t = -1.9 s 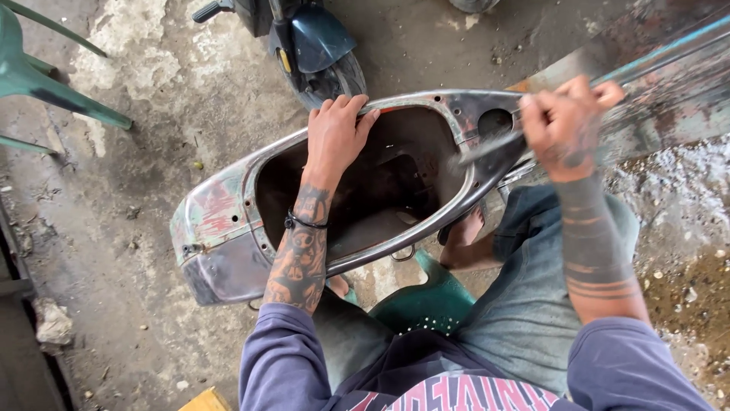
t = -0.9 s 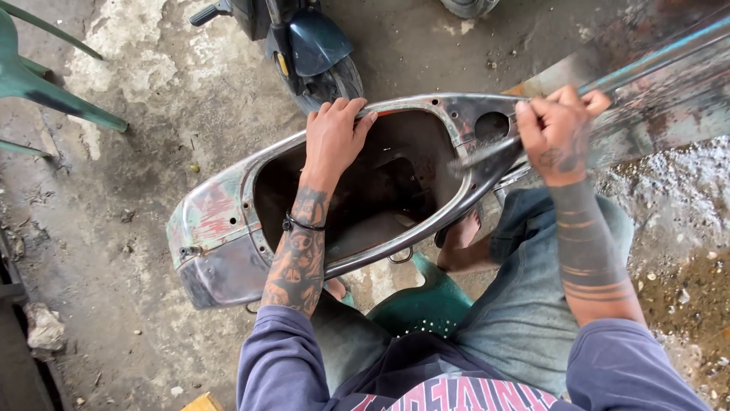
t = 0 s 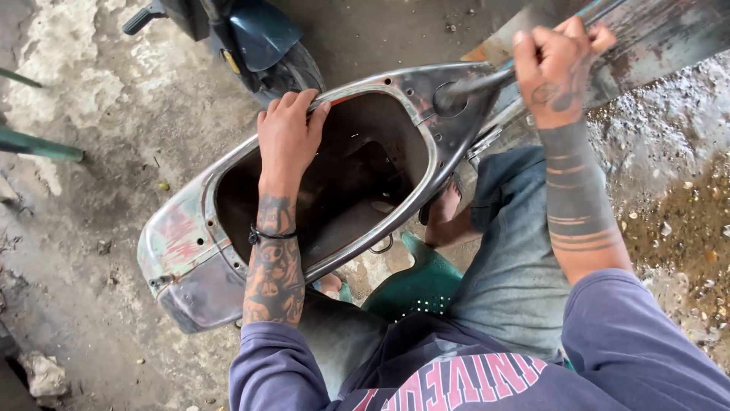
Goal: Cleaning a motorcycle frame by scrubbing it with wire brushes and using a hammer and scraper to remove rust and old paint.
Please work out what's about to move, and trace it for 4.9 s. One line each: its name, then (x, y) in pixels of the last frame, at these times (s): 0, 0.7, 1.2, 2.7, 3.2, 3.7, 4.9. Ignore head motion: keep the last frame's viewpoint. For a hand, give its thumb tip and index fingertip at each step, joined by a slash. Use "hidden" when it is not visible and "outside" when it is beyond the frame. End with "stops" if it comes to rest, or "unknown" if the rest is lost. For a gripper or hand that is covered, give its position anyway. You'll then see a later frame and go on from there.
wire brush with red handle: (504, 78) (498, 77) (472, 100) (503, 68) (472, 105) (504, 71) (478, 101)
right hand: (523, 31)/(533, 66) (517, 32)/(526, 66) (489, 53)/(494, 83) (520, 23)/(533, 60) (479, 61)/(491, 91) (521, 26)/(527, 59) (491, 57)/(502, 87)

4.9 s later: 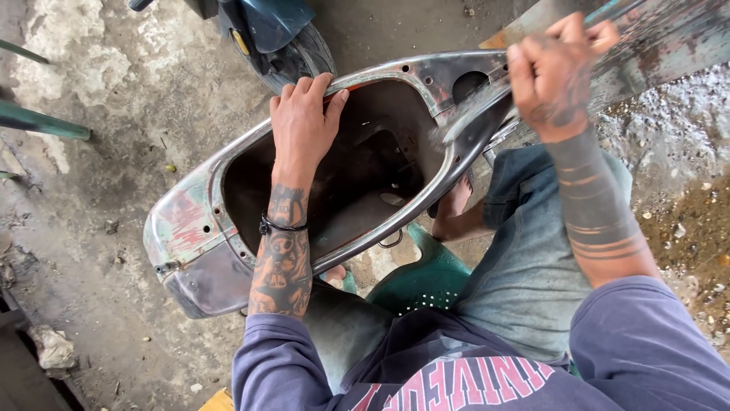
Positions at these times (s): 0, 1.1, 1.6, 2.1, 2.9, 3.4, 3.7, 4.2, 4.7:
wire brush with red handle: (502, 91) (623, 20) (623, 22) (624, 6) (501, 112) (465, 151) (439, 77) (469, 108) (486, 156)
left hand: (343, 92)/(328, 80) (359, 92)/(346, 68) (516, 126)/(528, 71) (464, 182)/(465, 142) (388, 239)/(360, 216) (393, 240)/(358, 244) (393, 232)/(355, 253) (392, 238)/(359, 243) (391, 236)/(358, 242)
right hand: (519, 44)/(529, 76) (657, 4)/(631, 21) (675, 1)/(622, 30) (662, 3)/(592, 35) (528, 151)/(519, 111) (503, 195)/(482, 156) (461, 129)/(457, 82) (495, 162)/(484, 113) (522, 215)/(510, 168)

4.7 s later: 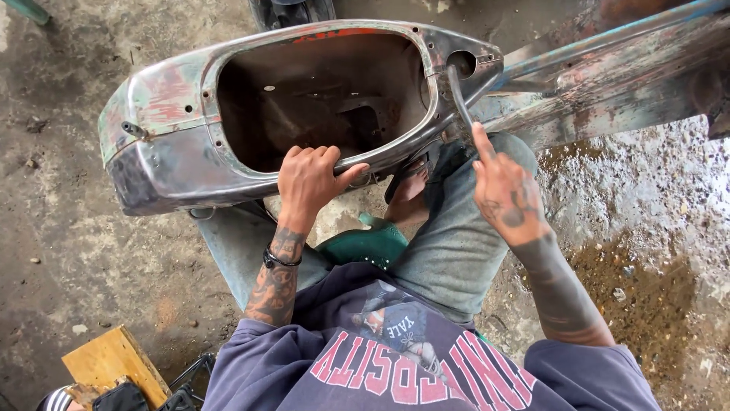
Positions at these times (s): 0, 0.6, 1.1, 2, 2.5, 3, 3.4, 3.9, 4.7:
wire brush with red handle: (462, 110) (440, 75) (443, 47) (439, 43) (450, 117) (444, 86) (438, 107) (432, 111) (427, 116)
left hand: (363, 168)/(331, 168) (366, 165)/(327, 173) (367, 163)/(329, 172) (363, 166)/(331, 165) (365, 164)/(331, 164) (368, 162)/(329, 172) (359, 162)/(330, 171) (252, 190)/(208, 160) (253, 190)/(200, 166)
right hand: (477, 165)/(477, 126) (449, 127)/(456, 85) (456, 84)/(458, 48) (449, 87)/(446, 40) (468, 167)/(463, 126) (459, 133)/(459, 95) (460, 147)/(454, 110) (452, 147)/(445, 109) (448, 139)/(438, 106)

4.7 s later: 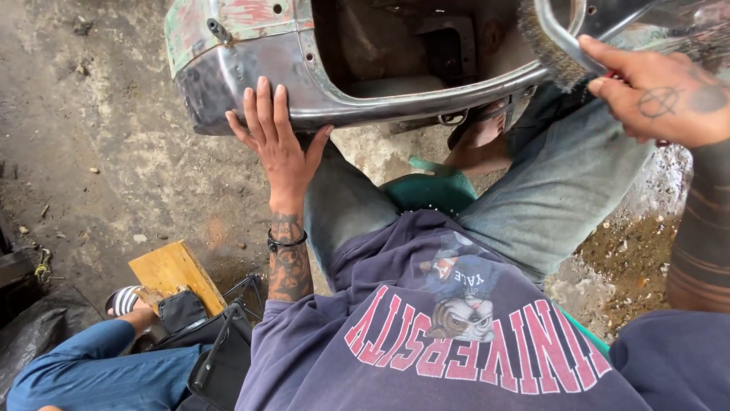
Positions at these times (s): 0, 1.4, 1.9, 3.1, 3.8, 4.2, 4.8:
wire brush with red handle: (567, 48) (490, 70) (390, 82) (574, 50) (512, 57) (388, 71) (524, 47)
right hand: (594, 80)/(583, 35) (525, 109)/(503, 69) (427, 117)/(398, 72) (591, 76)/(580, 29) (541, 85)/(520, 45) (424, 115)/(401, 69) (548, 95)/(536, 45)

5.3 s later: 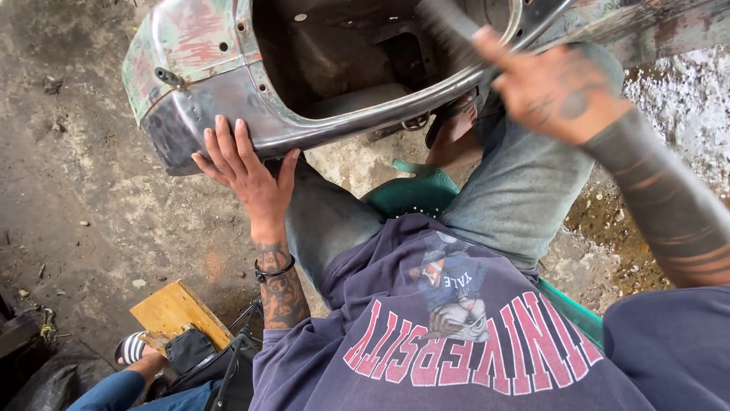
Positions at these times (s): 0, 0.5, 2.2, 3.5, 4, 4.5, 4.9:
wire brush with red handle: (468, 34) (445, 64) (598, 11) (658, 4) (568, 13) (572, 31) (494, 94)
left hand: (297, 148)/(240, 124) (298, 148)/(240, 124) (302, 148)/(244, 120) (497, 103)/(500, 49) (371, 128)/(358, 111) (376, 123)/(352, 119) (376, 123)/(353, 121)
right hand: (508, 75)/(484, 29) (486, 104)/(469, 56) (597, 35)/outside (630, 53)/(672, 11) (579, 67)/(588, 24) (575, 91)/(583, 44) (527, 121)/(522, 82)

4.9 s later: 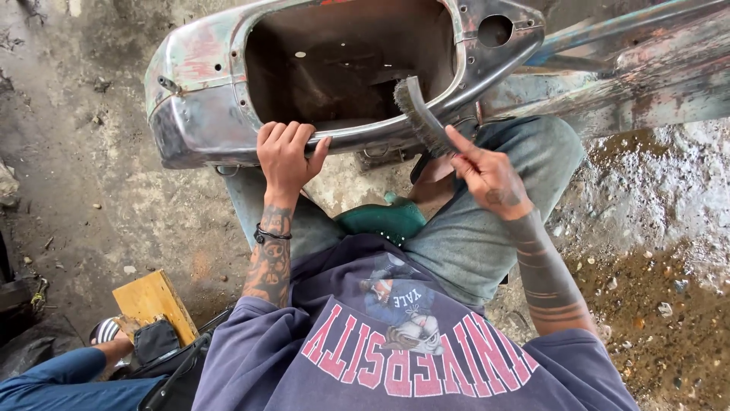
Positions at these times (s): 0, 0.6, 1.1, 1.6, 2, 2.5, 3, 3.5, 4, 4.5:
wire brush with red handle: (433, 126) (451, 115) (467, 98) (482, 93) (462, 108) (513, 106) (497, 114) (460, 114) (500, 103) (473, 112)
left hand: (329, 137)/(313, 133) (325, 122)/(312, 137) (357, 107)/(334, 141) (357, 105)/(339, 143) (357, 106)/(343, 137) stops
right hand: (462, 153)/(457, 118) (477, 144)/(474, 114) (484, 134)/(491, 103) (485, 136)/(493, 105) (481, 140)/(486, 110) (514, 131)/(527, 104) (500, 143)/(511, 112) (479, 152)/(486, 121) (494, 148)/(503, 122) (485, 152)/(490, 131)

